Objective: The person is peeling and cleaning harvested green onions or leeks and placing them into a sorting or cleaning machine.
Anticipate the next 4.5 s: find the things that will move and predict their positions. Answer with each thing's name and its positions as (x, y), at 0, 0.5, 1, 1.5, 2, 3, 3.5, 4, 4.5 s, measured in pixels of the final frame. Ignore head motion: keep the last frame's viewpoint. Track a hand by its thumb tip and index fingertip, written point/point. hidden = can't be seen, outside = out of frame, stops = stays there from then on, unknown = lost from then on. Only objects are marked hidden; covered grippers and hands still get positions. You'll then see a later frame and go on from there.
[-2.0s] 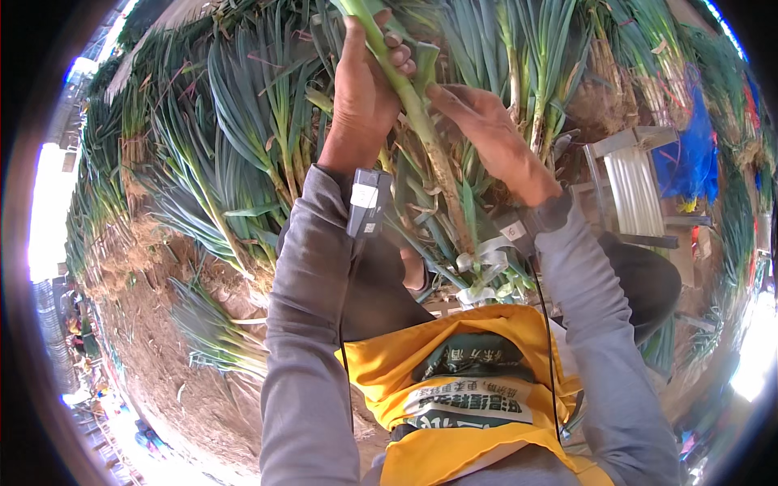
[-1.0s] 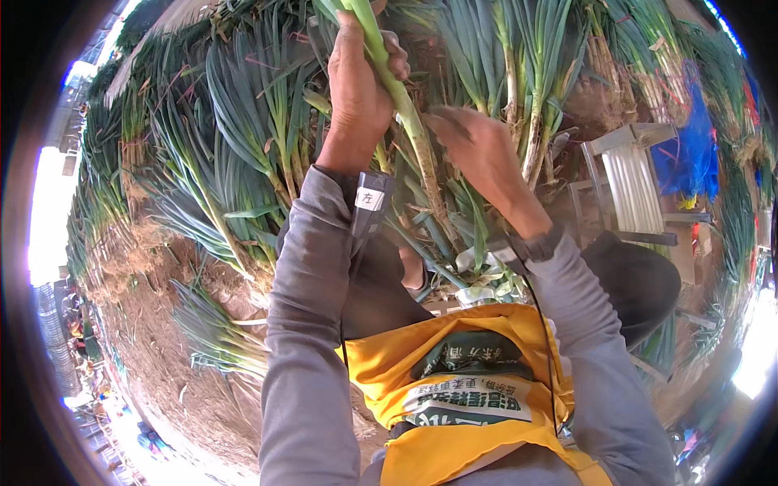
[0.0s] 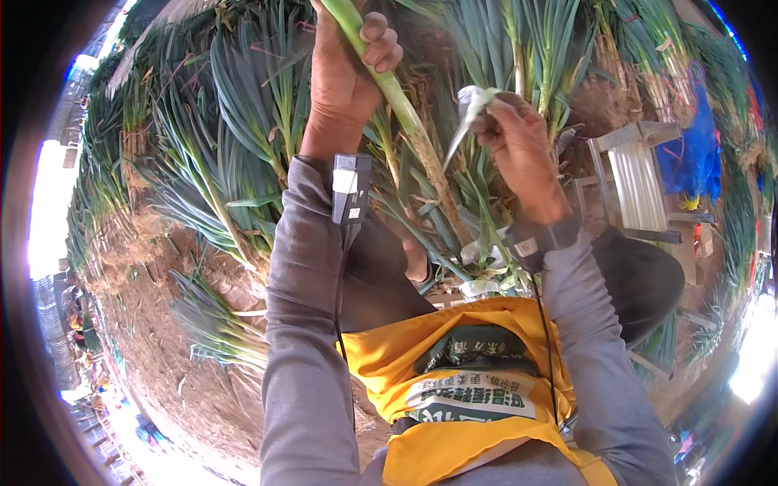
long thick leek: (391, 90) (391, 89) (400, 89) (405, 90) (418, 89) (379, 87) (389, 87) (369, 84) (374, 87)
left hand: (320, 1)/outside (318, 1)/outside (351, 7)/(363, 6) (368, 10)/(375, 11) (382, 7)/(388, 6) (305, 5)/(327, 7) (311, 9)/(334, 3) (269, 20)/outside (273, 11)/(303, 3)
right hand: (490, 99)/(476, 100) (493, 237)/(493, 230) (422, 126)/(426, 116) (427, 132)/(432, 123) (433, 119)/(440, 110) (487, 234)/(487, 227) (435, 142)/(427, 130) (471, 124)/(463, 129) (491, 211)/(490, 202)

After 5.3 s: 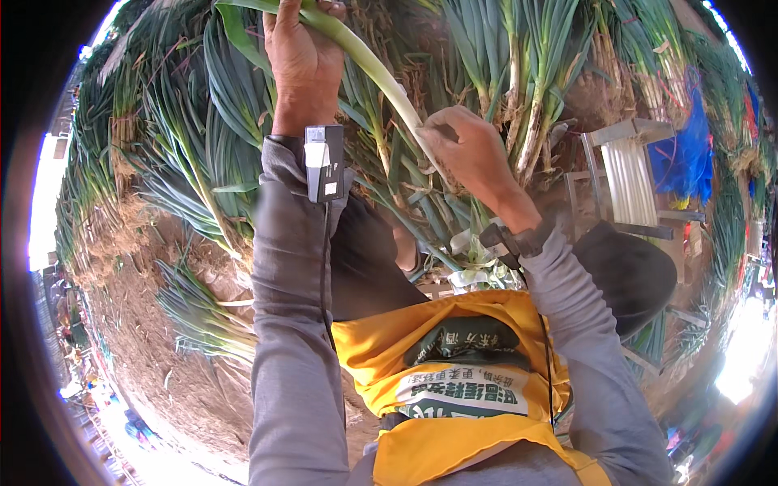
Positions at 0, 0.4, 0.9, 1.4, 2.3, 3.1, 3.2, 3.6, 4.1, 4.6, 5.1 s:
long thick leek: (367, 61) (373, 71) (371, 67) (382, 65) (335, 72) (322, 70) (336, 71) (332, 68) (329, 73) (351, 71) (347, 73)
left hand: outside outside outside (363, 1)/outside (264, 5)/outside (220, 29)/(233, 17) (220, 26)/(232, 14) (215, 25)/(233, 33) (209, 25)/outside outside outside
right hand: (425, 133)/(432, 126) (436, 166)/(439, 150) (419, 161)/(425, 147) (414, 150)/(412, 139) (481, 198)/(484, 186) (504, 201)/(504, 186) (500, 185)/(502, 167) (467, 178)/(472, 170) (480, 189)/(476, 197) (435, 140)/(432, 117) (449, 123)/(444, 114)

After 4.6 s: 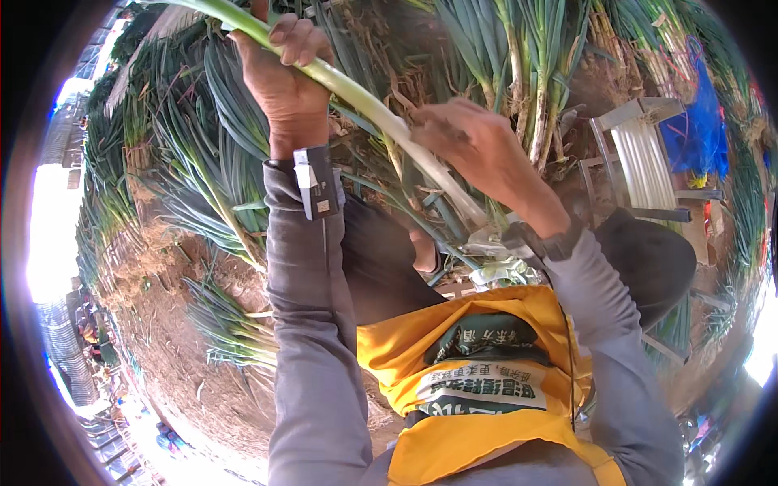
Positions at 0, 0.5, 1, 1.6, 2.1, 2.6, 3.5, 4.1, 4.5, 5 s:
long thick leek: (343, 87) (338, 91) (339, 96) (355, 39) outside (765, 197) (678, 206) (667, 203) stops
left hand: (225, 34)/outside (224, 36)/outside (229, 38)/outside (285, 37)/(318, 18) (419, 42)/(433, 46) (503, 92)/(497, 102) (659, 164)/(661, 157) (652, 161)/(653, 153) stops
right hand: (433, 145)/(429, 121) (443, 127)/(438, 118) (475, 138)/(475, 137) (460, 77)/(436, 80) outside (768, 219)/(773, 213) (677, 234)/(683, 230) (670, 228)/(673, 226) stops

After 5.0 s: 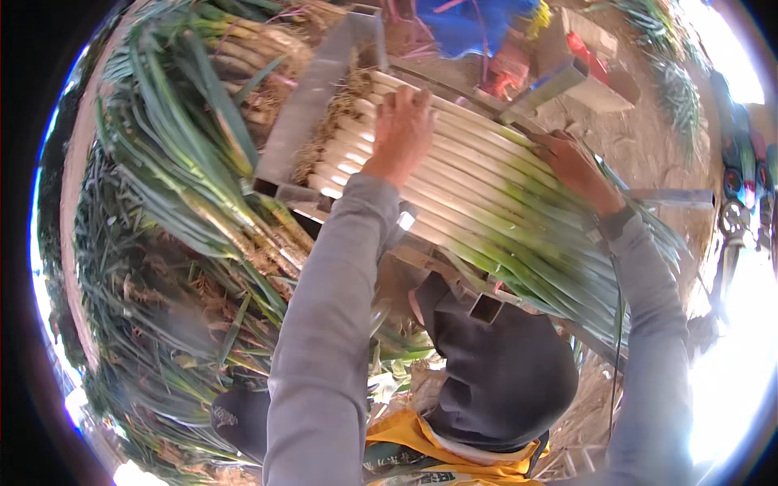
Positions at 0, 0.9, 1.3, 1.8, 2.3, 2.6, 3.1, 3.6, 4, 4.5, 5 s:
leek with brown-skinned stalk: hidden hidden (212, 346) (212, 346) (212, 346) (212, 346) (206, 340) (188, 431) outside (189, 470) (192, 485)
thin leek: hidden hidden (171, 417) (201, 391) (234, 338) (229, 296) (229, 296) (229, 296) hidden hidden hidden
left hand: (435, 115)/(426, 93) (159, 428)/(161, 412) (177, 465)/(175, 446) (178, 469)/(174, 451) (167, 444)/(165, 432) (174, 464)/(169, 447) (178, 460)/(177, 441) (167, 448)/(165, 433) (159, 403)/(166, 388) (149, 437)/(145, 423) (155, 442)/(147, 421)
right hand: (542, 153)/(537, 140) (232, 317)/(239, 303) (268, 316)/(275, 308) (251, 359)/(261, 356) (282, 341)/(286, 330) (274, 328)/(268, 316) (243, 324)/(249, 313) (252, 399)/(264, 390) (281, 462)/(267, 447) (250, 433)/(228, 414) (184, 448)/(172, 428)

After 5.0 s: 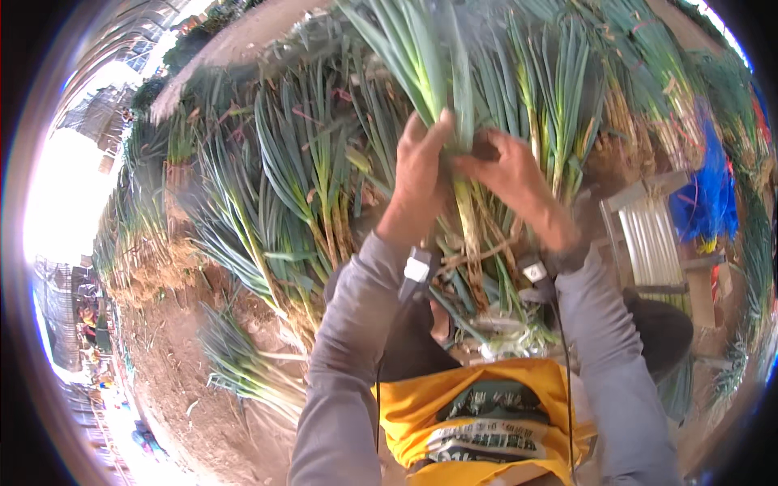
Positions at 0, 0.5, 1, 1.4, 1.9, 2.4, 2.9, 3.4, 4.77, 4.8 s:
leek with brown-skinned stalk: (457, 170) (413, 161) (426, 165) (434, 181) (406, 168) (379, 159) (383, 152) (407, 145) (425, 177) (425, 179)
left hand: (446, 115)/(448, 106) (401, 114)/(388, 105) (409, 121)/(411, 114) (411, 121)/(421, 115) (384, 114)/(383, 106) (329, 104)/(327, 97) (327, 107)/(340, 101) (381, 108)/(390, 106) (400, 113)/(390, 96) (393, 112)/(381, 94)
right hand: (455, 161)/(460, 145) (504, 289)/(512, 276) (438, 185)/(438, 157) (432, 159)/(434, 153) (480, 256)/(478, 251) (511, 288)/(511, 274) (460, 239)/(465, 221) (464, 165)/(464, 155) (446, 155)/(444, 152) (461, 158)/(455, 156)

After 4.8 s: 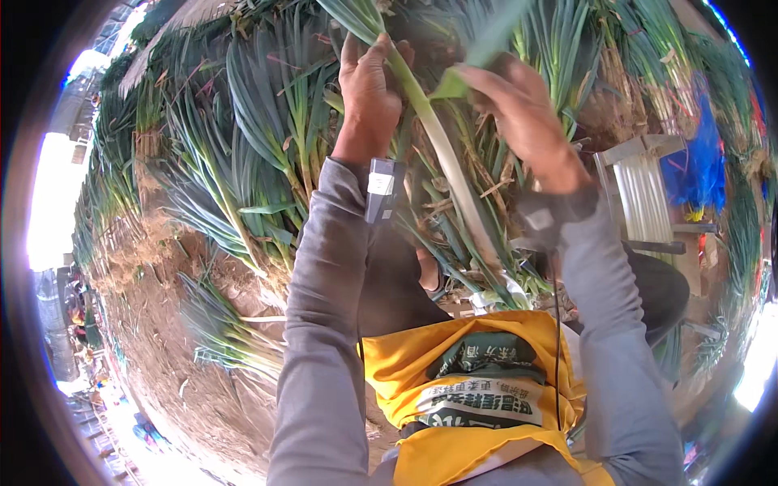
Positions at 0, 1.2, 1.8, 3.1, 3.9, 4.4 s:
leek with brown-skinned stalk: (423, 109) (433, 100) (408, 104) (365, 94) (393, 52) (412, 60)
left hand: (386, 40)/(372, 23) (397, 27)/(401, 22) (339, 24)/(343, 15) (269, 56)/(288, 50) (346, 32)/(359, 26) (374, 25)/(392, 9)
right hand: (468, 85)/(459, 85) (435, 125)/(439, 115) (470, 169)/(471, 166) (492, 179)/(483, 177) (449, 140)/(444, 146) (457, 132)/(464, 106)

